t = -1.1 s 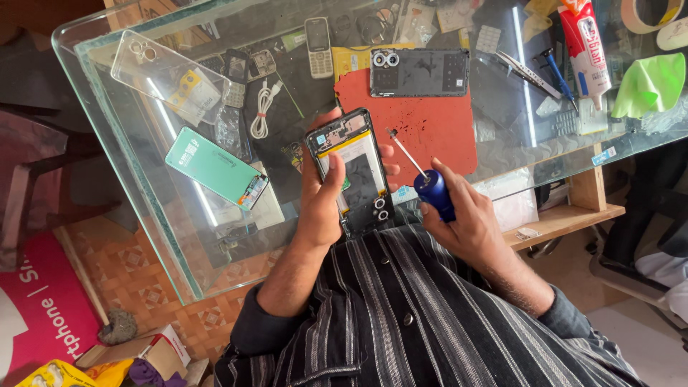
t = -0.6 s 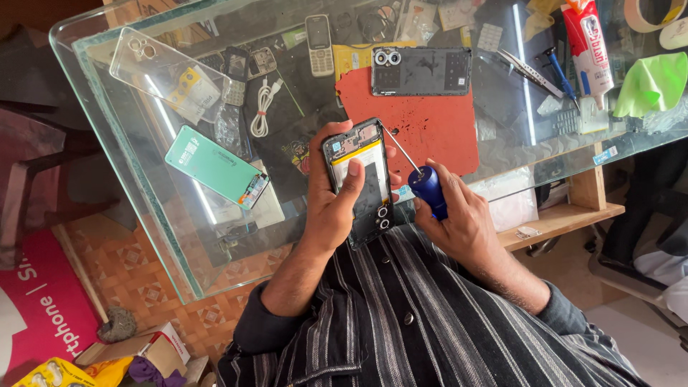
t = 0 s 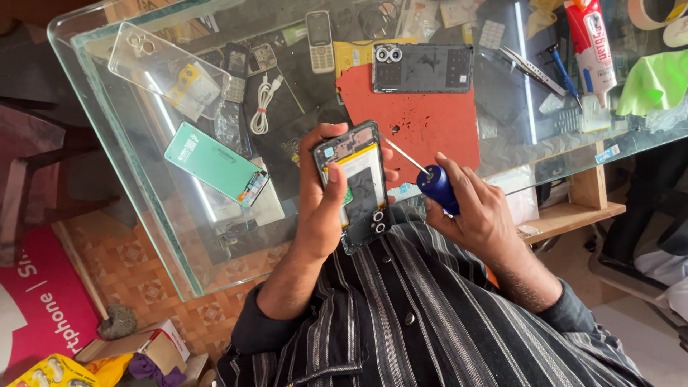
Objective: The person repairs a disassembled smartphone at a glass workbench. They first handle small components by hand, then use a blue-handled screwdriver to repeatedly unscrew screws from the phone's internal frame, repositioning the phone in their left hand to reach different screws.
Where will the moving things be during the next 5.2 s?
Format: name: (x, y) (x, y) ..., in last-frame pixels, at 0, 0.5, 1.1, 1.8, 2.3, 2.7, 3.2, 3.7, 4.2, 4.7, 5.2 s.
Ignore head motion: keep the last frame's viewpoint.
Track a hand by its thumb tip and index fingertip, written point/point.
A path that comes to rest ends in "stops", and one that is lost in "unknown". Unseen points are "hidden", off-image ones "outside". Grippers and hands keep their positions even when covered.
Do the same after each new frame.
disassembled smartphone with exposed battery: (355, 186) (356, 197) (358, 213) (362, 216) (354, 206) (349, 200) (353, 193) (357, 190) (361, 193) (362, 194) (359, 187)
blue-handled screwdriver: (431, 178) (435, 174) (449, 173) (431, 174) (437, 182) (438, 180) (431, 180) (423, 185) (419, 188) (427, 178) (415, 188)
left hand: (333, 167)/(341, 126) (333, 166)/(352, 132) (337, 164)/(374, 147) (330, 163)/(384, 153) (313, 160)/(364, 137) (306, 160)/(352, 130) (360, 167)/(338, 144) (359, 167)/(329, 152) (361, 171)/(329, 155) (365, 171)/(335, 154) (365, 165)/(346, 138)
right hand: (432, 198)/(443, 154) (437, 194)/(446, 150) (456, 191)/(461, 145) (439, 194)/(445, 146) (445, 199)/(446, 152) (448, 197)/(449, 151) (438, 200)/(443, 153) (423, 204)/(433, 159) (420, 209)/(433, 164) (425, 202)/(437, 156) (416, 209)/(429, 165)

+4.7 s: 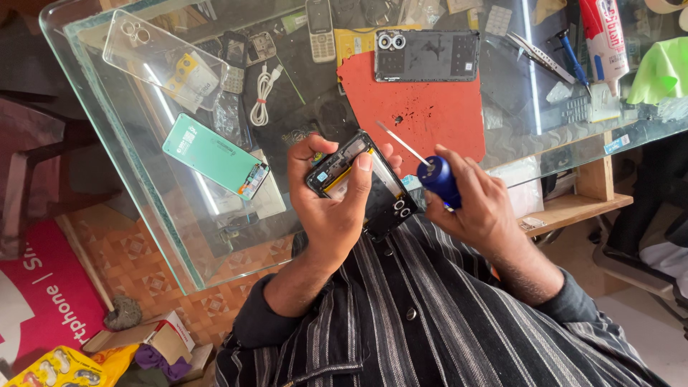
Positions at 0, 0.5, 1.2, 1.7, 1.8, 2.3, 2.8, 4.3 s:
disassembled smartphone with exposed battery: (364, 186) (361, 179) (360, 179) (358, 184) (359, 184) (366, 193) (363, 189) (337, 174)
blue-handled screwdriver: (431, 170) (419, 180) (416, 182) (421, 179) (422, 179) (425, 166) (418, 185) (430, 204)
left hand: (367, 163)/(336, 145) (367, 156)/(347, 128) (363, 157)/(345, 130) (364, 155)/(346, 125) (365, 153)/(348, 126) (374, 168)/(360, 140) (370, 159)/(356, 131) (325, 137)/(312, 107)
right hand: (429, 194)/(442, 147) (420, 202)/(434, 156) (415, 204)/(432, 158) (424, 200)/(437, 153) (423, 200)/(436, 153) (423, 189)/(441, 146) (416, 208)/(433, 162) (432, 223)/(441, 182)

